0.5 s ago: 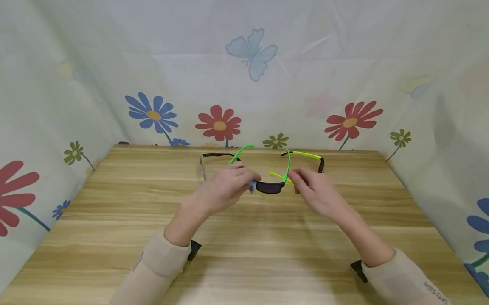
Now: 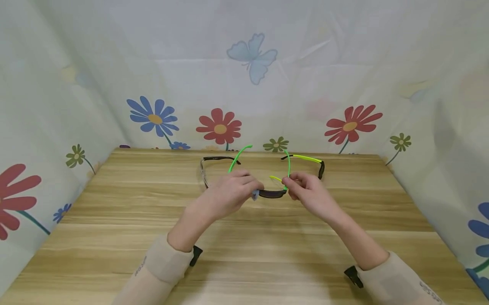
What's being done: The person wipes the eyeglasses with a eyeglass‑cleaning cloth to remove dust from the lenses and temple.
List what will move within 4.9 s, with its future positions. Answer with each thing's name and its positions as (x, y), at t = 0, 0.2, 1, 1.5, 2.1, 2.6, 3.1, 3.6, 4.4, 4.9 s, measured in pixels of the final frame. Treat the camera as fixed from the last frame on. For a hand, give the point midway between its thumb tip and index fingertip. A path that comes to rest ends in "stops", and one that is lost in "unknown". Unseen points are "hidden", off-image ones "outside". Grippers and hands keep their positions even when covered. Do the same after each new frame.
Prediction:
sunglasses with green temples: (258, 191) (258, 191) (258, 193) (255, 193) (250, 194) (249, 193) (249, 193) (247, 194) (248, 195) (255, 193)
light blue cleaning cloth: (255, 194) (255, 195) (259, 191) (263, 193) (265, 192) (267, 190) (262, 188) (265, 192) (263, 193) (260, 189)
left hand: (262, 191) (262, 193) (265, 190) (268, 191) (272, 189) (274, 190) (266, 189) (271, 191) (268, 194) (264, 188)
right hand: (286, 183) (287, 185) (287, 185) (286, 189) (282, 190) (279, 191) (280, 190) (281, 190) (280, 191) (285, 189)

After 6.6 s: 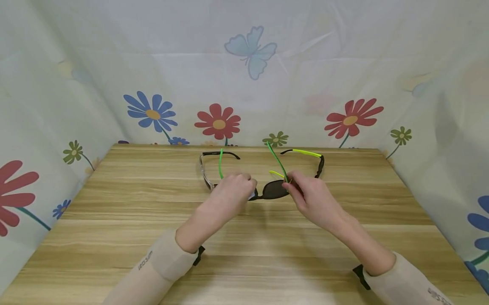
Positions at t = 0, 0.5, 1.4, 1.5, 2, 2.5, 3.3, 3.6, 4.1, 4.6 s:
sunglasses with green temples: (261, 193) (261, 195) (263, 194) (262, 194) (261, 193) (270, 196) (280, 200) (285, 204) (287, 206) (289, 205)
light blue cleaning cloth: (252, 193) (251, 194) (251, 193) (251, 194) (252, 188) (252, 181) (254, 192) (255, 212) (259, 224) (263, 226)
left hand: (253, 190) (252, 192) (251, 190) (252, 190) (249, 187) (255, 189) (255, 201) (256, 208) (259, 214) (265, 216)
right hand: (287, 186) (287, 187) (288, 183) (288, 182) (289, 182) (296, 180) (304, 179) (305, 179) (300, 176) (296, 173)

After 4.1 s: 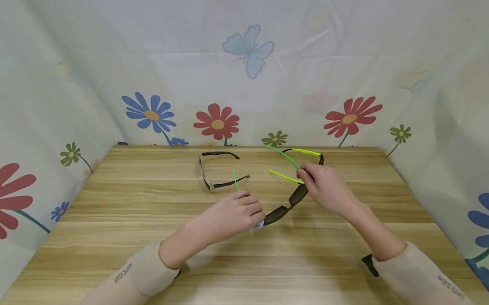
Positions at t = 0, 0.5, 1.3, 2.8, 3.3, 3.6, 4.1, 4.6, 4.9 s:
sunglasses with green temples: (287, 206) (289, 204) (281, 198) (284, 202) (287, 202) (291, 200) (291, 198) (288, 198) (284, 200)
light blue cleaning cloth: (259, 224) (263, 226) (261, 219) (251, 226) (239, 221) (230, 212) (239, 205) (255, 217) (264, 223)
left hand: (259, 214) (265, 216) (264, 210) (257, 224) (245, 221) (237, 212) (246, 204) (263, 215) (270, 220)
right hand: (300, 175) (296, 172) (287, 200) (287, 206) (290, 205) (293, 203) (296, 202) (292, 201) (288, 202)

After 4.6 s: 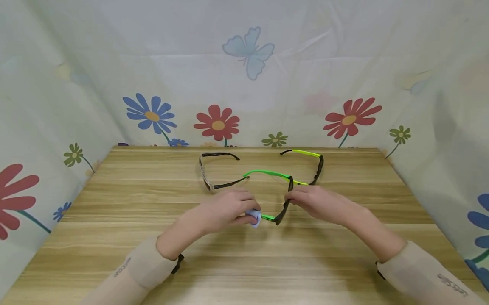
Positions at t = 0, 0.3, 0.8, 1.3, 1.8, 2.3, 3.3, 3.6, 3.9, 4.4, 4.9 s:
sunglasses with green temples: (287, 199) (283, 201) (283, 201) (287, 201) (291, 200) (296, 201) (276, 217) (272, 222) (270, 223) stops
light blue cleaning cloth: (254, 218) (263, 223) (262, 226) (249, 224) (236, 215) (223, 202) (245, 190) (247, 191) (252, 192) stops
left hand: (262, 216) (269, 221) (268, 225) (256, 222) (243, 216) (231, 203) (253, 189) (254, 190) (259, 192) stops
right hand: (291, 202) (287, 203) (287, 204) (291, 204) (295, 203) (303, 204) (280, 218) (276, 222) stops

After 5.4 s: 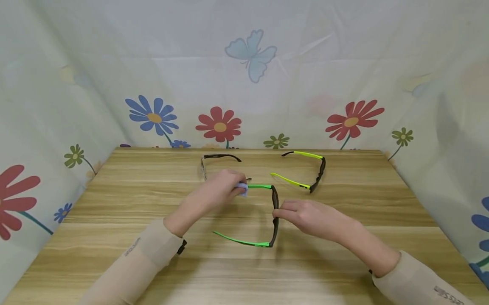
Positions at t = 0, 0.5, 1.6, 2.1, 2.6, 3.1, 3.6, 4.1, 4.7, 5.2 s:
sunglasses with green temples: (275, 215) (283, 209) (268, 220) (267, 221) (269, 218) (278, 210) (287, 198) (290, 182) (285, 174) (284, 174)
light blue cleaning cloth: (242, 189) (228, 186) (254, 190) (255, 195) (250, 192) (237, 186) (224, 184) (222, 185) (224, 195) (227, 199)
left hand: (250, 189) (236, 186) (261, 189) (262, 194) (256, 192) (244, 185) (233, 182) (230, 183) (233, 193) (236, 197)
right hand: (284, 213) (290, 209) (275, 219) (275, 219) (278, 217) (285, 209) (293, 200) (295, 186) (289, 175) (287, 174)

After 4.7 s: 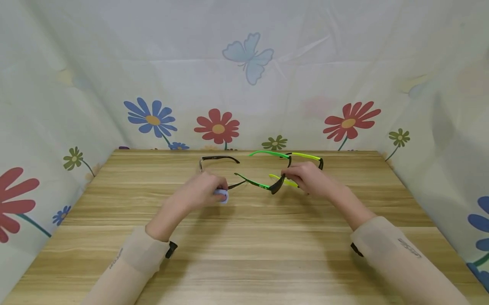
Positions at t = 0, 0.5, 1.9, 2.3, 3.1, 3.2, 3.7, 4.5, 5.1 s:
light blue cleaning cloth: (222, 196) (226, 200) (220, 190) (219, 192) (222, 196) (223, 199) (227, 203) (241, 210) (247, 200)
gray glasses with black temples: (204, 169) (204, 169) (204, 171) (202, 172) (204, 181) (206, 184) (212, 188) (235, 197) (248, 198)
left hand: (231, 194) (234, 198) (226, 186) (225, 190) (224, 195) (225, 197) (230, 201) (249, 210) (258, 199)
right hand: (287, 176) (285, 175) (286, 175) (285, 176) (279, 186) (277, 189) (260, 204) (252, 207) (262, 204)

